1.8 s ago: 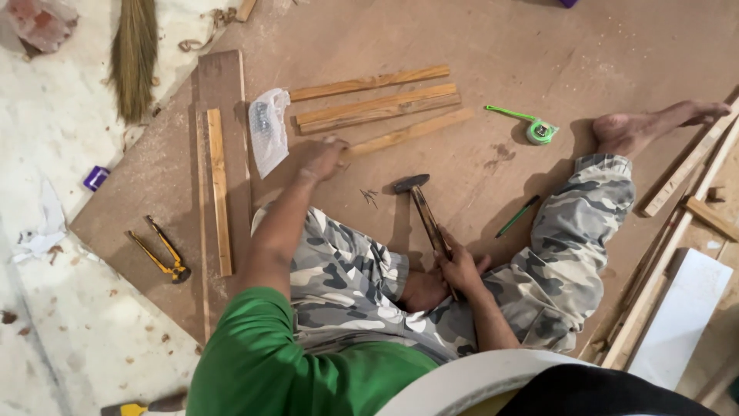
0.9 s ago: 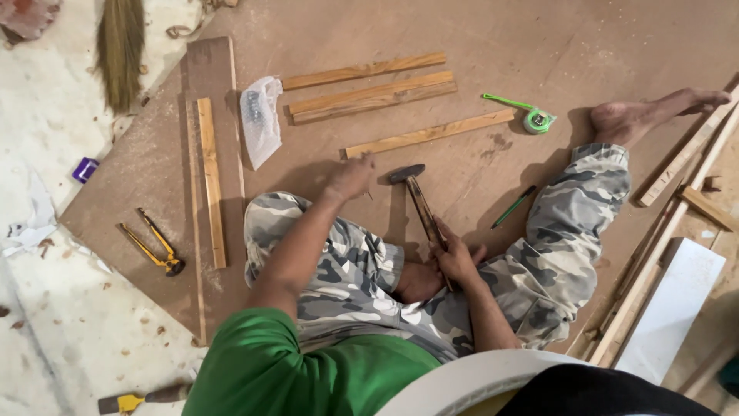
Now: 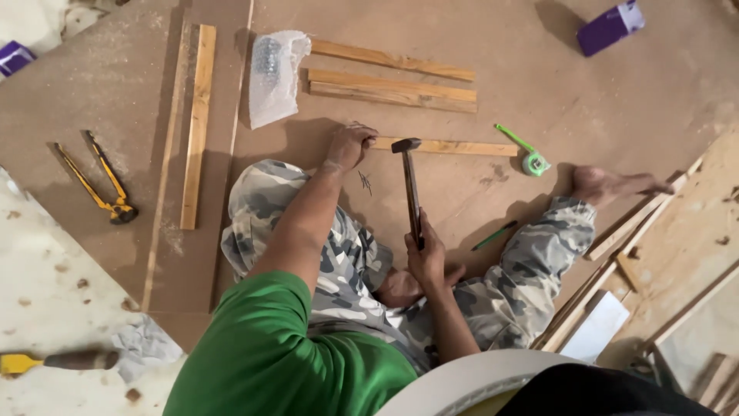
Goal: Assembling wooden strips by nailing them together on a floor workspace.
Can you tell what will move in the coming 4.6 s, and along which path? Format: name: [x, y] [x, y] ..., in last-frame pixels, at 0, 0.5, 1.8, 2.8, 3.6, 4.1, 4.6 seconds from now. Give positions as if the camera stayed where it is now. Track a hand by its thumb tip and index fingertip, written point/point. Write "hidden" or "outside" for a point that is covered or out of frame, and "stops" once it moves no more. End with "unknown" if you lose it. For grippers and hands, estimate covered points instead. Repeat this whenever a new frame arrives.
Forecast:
hammer with wooden handle: [411, 185] [405, 177] [401, 171] [446, 216] [452, 218] [451, 212] [438, 181]
light wooden strip: [441, 147] [439, 151] [444, 151] [398, 142] [403, 141] [399, 140] [396, 142]
left hand: [372, 140]/[376, 135] [377, 147]/[377, 120] [378, 149]/[378, 114] [371, 141]/[375, 130] [406, 168]/[404, 162] [407, 134]/[410, 133] [407, 143]/[409, 140]
right hand: [408, 236]/[424, 211] [405, 225]/[418, 200] [409, 223]/[416, 196] [437, 260]/[454, 237] [440, 260]/[459, 235] [438, 256]/[460, 232] [428, 231]/[445, 204]

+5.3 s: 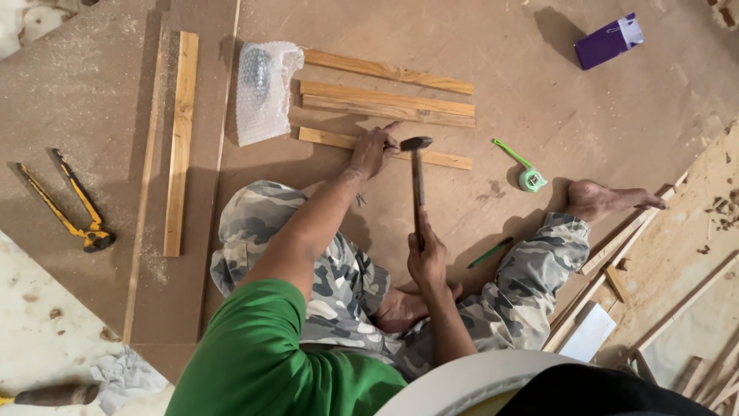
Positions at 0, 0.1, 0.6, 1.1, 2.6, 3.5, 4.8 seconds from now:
hammer with wooden handle: [418, 183] [429, 179] [427, 176] [416, 180] [411, 211] [415, 206] [411, 212]
light wooden strip: [386, 148] [386, 147] [385, 145] [386, 149] [181, 126] stops
darker grained wooden strip: [388, 111] [388, 111] [388, 111] [388, 111] [388, 111] [369, 112] [358, 151]
left hand: [393, 147]/[402, 122] [396, 148]/[400, 118] [396, 146]/[398, 112] [394, 147]/[399, 135] [322, 101]/[322, 77] [332, 125]/[329, 109] [307, 166]/[318, 158]
right hand: [413, 234]/[424, 205] [418, 230]/[431, 203] [419, 229]/[429, 204] [420, 231]/[427, 201] [396, 259]/[414, 230] [402, 253]/[421, 220] [400, 254]/[422, 227]

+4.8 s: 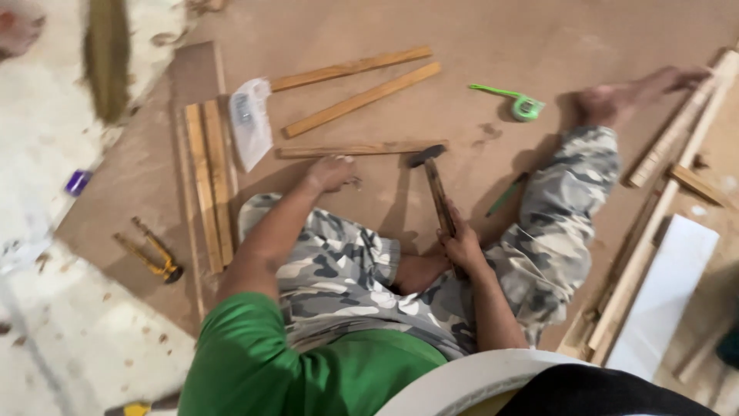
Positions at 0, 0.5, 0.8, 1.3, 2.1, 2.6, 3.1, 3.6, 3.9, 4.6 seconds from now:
hammer with wooden handle: [436, 187] [463, 193] [470, 192] [473, 152] [460, 145] [462, 157] [437, 195] stops
darker grained wooden strip: [360, 149] [360, 149] [363, 149] [366, 143] [365, 143] [367, 148] [367, 147] [433, 138] stops
left hand: [340, 182]/[347, 173] [368, 163]/[368, 160] [429, 143]/[431, 140] [435, 135]/[434, 130] [434, 136]/[430, 118] [437, 139]/[430, 123] [344, 148]/[346, 139] [370, 151]/[372, 143] [364, 172]/[363, 169] [364, 142]/[362, 135]
right hand: [441, 232]/[452, 198] [461, 238]/[471, 218] [464, 232]/[470, 227] [474, 205]/[489, 182] [463, 199]/[468, 168] [464, 211]/[468, 181] [461, 236]/[456, 204] [455, 240]/[452, 207] stops

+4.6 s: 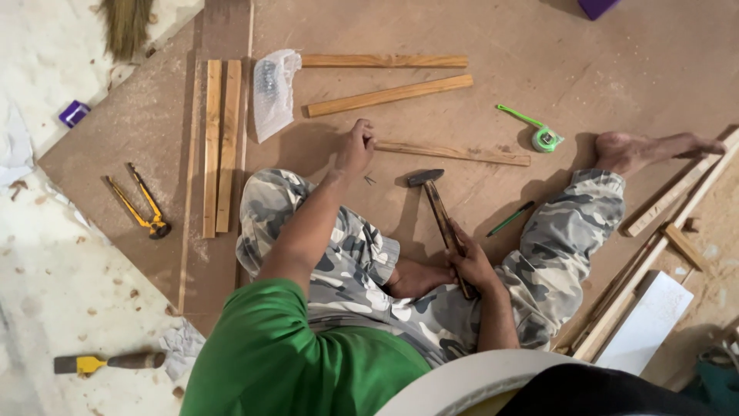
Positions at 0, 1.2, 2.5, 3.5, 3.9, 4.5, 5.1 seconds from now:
hammer with wooden handle: [439, 211] [413, 187] [413, 167] [467, 220] [471, 218] [466, 216] [460, 186]
darker grained wooden strip: [448, 153] [449, 157] [458, 158] [416, 142] [416, 142] [416, 147] [418, 152]
left hand: [376, 139]/[374, 131] [389, 146]/[384, 129] [387, 146]/[382, 122] [390, 180]/[394, 178] [402, 171]/[401, 162] [424, 143]/[424, 140] [423, 148]/[424, 144]
right hand: [446, 255]/[451, 220] [422, 235]/[426, 201] [422, 215]/[421, 186] [467, 259]/[478, 227] [471, 259]/[482, 226] [464, 259]/[470, 239] [455, 234]/[470, 204]

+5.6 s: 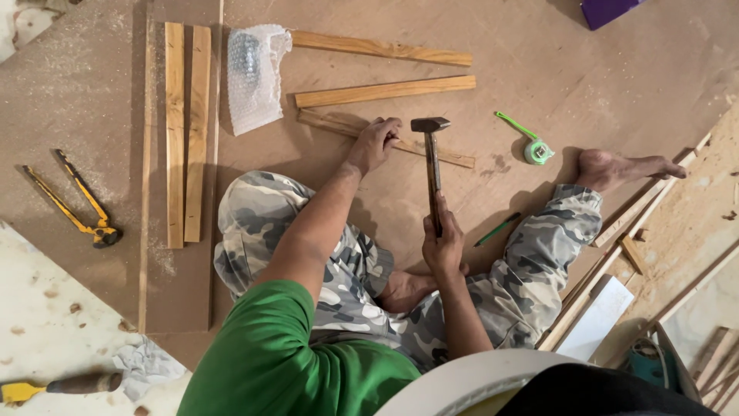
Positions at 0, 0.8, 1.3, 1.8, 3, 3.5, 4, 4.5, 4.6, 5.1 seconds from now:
hammer with wooden handle: [433, 168] [428, 168] [419, 207] [416, 213] [407, 212] [411, 219] [446, 223] [472, 193] [487, 183] [455, 181]
darker grained wooden strip: [387, 140] [388, 137] [385, 137] [356, 131] [355, 51] stops
orange-toned wooden strip: [386, 91] [386, 91] [386, 91] [386, 91] [370, 143] [363, 145] [363, 145] [365, 130] stops
left hand: [395, 138]/[399, 128] [397, 138]/[400, 109] [389, 135]/[396, 128] [368, 134]/[372, 126] [350, 145]/[354, 131] [336, 180]/[340, 171] [392, 167]/[392, 162] [421, 147]/[420, 144] stops
right hand: [428, 217]/[440, 191] [426, 222]/[434, 196] [419, 256]/[430, 225] [416, 255]/[428, 225] [402, 253]/[417, 219] [407, 250]/[426, 230] [437, 246]/[433, 236] [446, 240]/[450, 237] [462, 234]/[468, 223] [440, 230]/[459, 206]

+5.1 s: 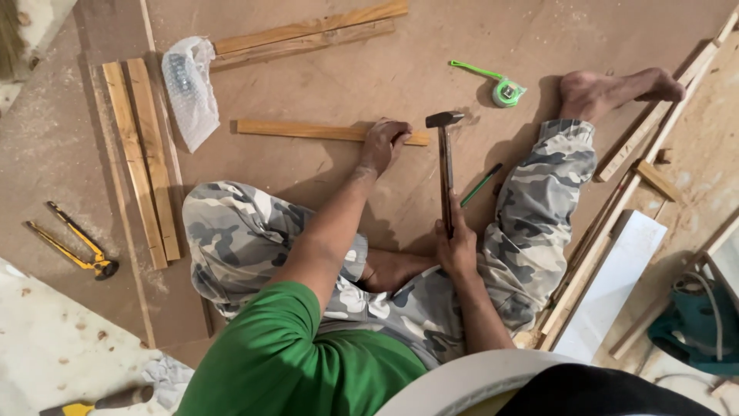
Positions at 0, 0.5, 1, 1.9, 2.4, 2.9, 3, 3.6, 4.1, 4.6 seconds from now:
hammer with wooden handle: [446, 164] [432, 164] [440, 162] [398, 196] [391, 197] [391, 194] [388, 194] [452, 173] [440, 173] [426, 170]
orange-toned wooden strip: [333, 133] [325, 131] [324, 132] [339, 152] [453, 166] [453, 166] [453, 166] [465, 155] [448, 150] [442, 149]
left hand: [409, 133]/[407, 128] [407, 132]/[405, 110] [404, 133]/[400, 109] [284, 131]/[284, 122] [304, 144]/[295, 133] [312, 179]/[314, 172] [313, 180]/[313, 174] [387, 143]/[388, 141] [387, 146]/[390, 141] [387, 142]/[385, 118]
right hand: [439, 221]/[456, 191] [433, 222]/[442, 191] [436, 222]/[446, 196] [421, 250]/[415, 213] [414, 249]/[411, 213] [413, 246]/[410, 209] [414, 247]/[408, 211] [442, 229]/[459, 207] [439, 228]/[457, 200] [429, 227]/[438, 199]

